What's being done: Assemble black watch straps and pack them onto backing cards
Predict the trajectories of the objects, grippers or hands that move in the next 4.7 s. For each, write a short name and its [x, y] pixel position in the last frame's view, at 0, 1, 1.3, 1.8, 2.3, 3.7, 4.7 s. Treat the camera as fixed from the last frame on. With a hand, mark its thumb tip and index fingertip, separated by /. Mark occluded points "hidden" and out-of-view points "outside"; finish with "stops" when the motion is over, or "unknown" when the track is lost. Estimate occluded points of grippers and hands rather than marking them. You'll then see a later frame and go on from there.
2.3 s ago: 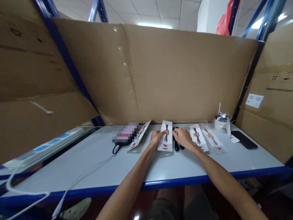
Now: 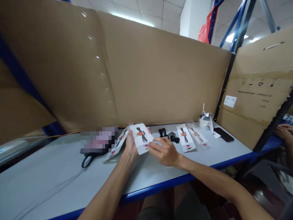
black watch strap: hidden [144, 131] [149, 132] [163, 132] [187, 118] [167, 129] [162, 128]
white printed backing card: [142, 137] [183, 136] stops
clear plastic sleeve: hidden [142, 126] [149, 126] [155, 135] [152, 135] [194, 135] [194, 135]
left hand: [133, 128]/[145, 125] [137, 126]/[148, 124] [143, 126]/[153, 126] [161, 130]/[161, 129] [150, 133]/[149, 131] [169, 131]/[169, 138] [159, 136]/[159, 136]
right hand: [151, 149]/[147, 150] [192, 149]/[185, 148] [158, 131]/[154, 130] [162, 126]/[162, 128] [188, 113]/[187, 114] [167, 123]/[167, 126] [160, 129]/[162, 132]

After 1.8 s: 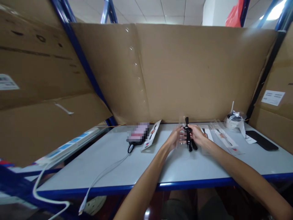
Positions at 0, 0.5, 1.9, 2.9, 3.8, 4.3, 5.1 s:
black watch strap: [188, 130] [214, 117] [193, 128] [187, 127] [188, 129] stops
clear plastic sleeve: [181, 133] [178, 132] [221, 137] stops
left hand: [186, 128]/[186, 127] [176, 130]/[175, 128] [195, 130]/[195, 138] [184, 134]/[184, 134] unknown
right hand: [187, 124]/[187, 127] [214, 113]/[213, 113] [192, 122]/[192, 125] [186, 128]/[187, 131] [189, 132]/[184, 133] stops

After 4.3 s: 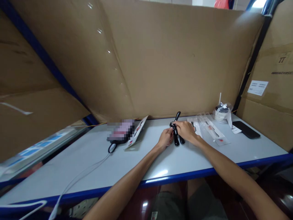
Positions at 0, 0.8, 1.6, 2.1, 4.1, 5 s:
black watch strap: [175, 123] [176, 124] [175, 124] [176, 125] [174, 123] [180, 128]

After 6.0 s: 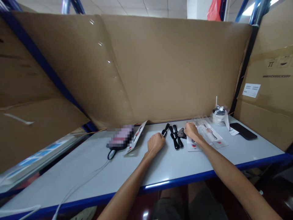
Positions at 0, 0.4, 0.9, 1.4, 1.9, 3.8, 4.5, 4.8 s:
black watch strap: [164, 133] [168, 136] [168, 137] stops
white printed backing card: [136, 137] [136, 137] [136, 137] [140, 130] [140, 128] [154, 129] [155, 130] [158, 129]
left hand: [161, 136]/[161, 140] [166, 138]/[165, 136] [166, 135]/[166, 132] [149, 137]/[144, 134] [147, 132]/[143, 132] [151, 126]/[158, 120] [150, 126]/[159, 123] [152, 127]/[161, 122]
right hand: [187, 130]/[186, 128] [184, 131]/[182, 129] [185, 130]/[184, 128] [184, 127]/[183, 128] [184, 128]/[183, 129] [163, 136]/[166, 138] [165, 137]/[163, 134] [162, 141]/[161, 142]

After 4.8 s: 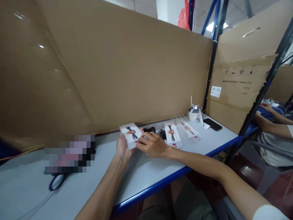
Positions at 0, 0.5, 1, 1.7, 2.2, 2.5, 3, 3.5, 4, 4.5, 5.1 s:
black watch strap: hidden [123, 134] [126, 134] [128, 133] stops
white printed backing card: [132, 134] [133, 192] [169, 136] [171, 136] [171, 141] [171, 141] [171, 141] [171, 141] [171, 141] hidden hidden
white printed backing card: [188, 128] [188, 128] [188, 128] [188, 128] [188, 128] [188, 128] [192, 128] [203, 128] [178, 133] [173, 136] [174, 136]
clear plastic sleeve: [185, 128] [185, 128] [185, 128] [185, 128] [185, 128] [194, 130] [195, 126] [194, 127] [192, 129] [190, 130] [189, 128]
clear plastic sleeve: hidden [121, 130] [124, 129] [126, 128] stops
left hand: [124, 133]/[135, 126] [112, 135]/[130, 128] [116, 134]/[131, 127] [117, 132]/[133, 125] stops
right hand: [140, 146]/[138, 148] [186, 187]/[171, 190] [175, 142]/[171, 143] [180, 146]/[177, 145] [196, 140]/[193, 137] [202, 142]/[205, 135] [200, 140]/[203, 134] [214, 132]/[209, 126] [189, 139]/[186, 131] [181, 141]/[182, 142] [190, 127]/[189, 123]

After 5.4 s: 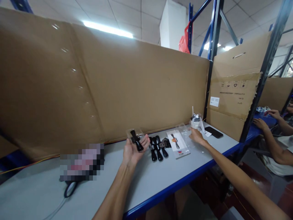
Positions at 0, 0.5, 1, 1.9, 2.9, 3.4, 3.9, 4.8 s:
black watch strap: [136, 141] [136, 140] [136, 140] [138, 140] [166, 131] [170, 129] [168, 130] [160, 135]
clear plastic sleeve: [191, 135] [198, 137] [194, 132] [195, 136] stops
clear plastic sleeve: [135, 135] [135, 135] [135, 135] [137, 134] [140, 142] [130, 147] [126, 144] [126, 152]
left hand: [127, 140]/[142, 133] [127, 139]/[142, 133] [128, 139]/[142, 133] [130, 138]/[144, 133] [141, 141]/[137, 138] [127, 146]/[124, 142] [131, 140]/[126, 136] [162, 137]/[160, 144]
right hand: [192, 136]/[189, 130] [202, 133]/[198, 127] [199, 132]/[196, 128] [169, 144]/[169, 145] [165, 123]/[164, 129] [170, 122]/[166, 127] [168, 122]/[168, 128] [157, 131]/[159, 138]

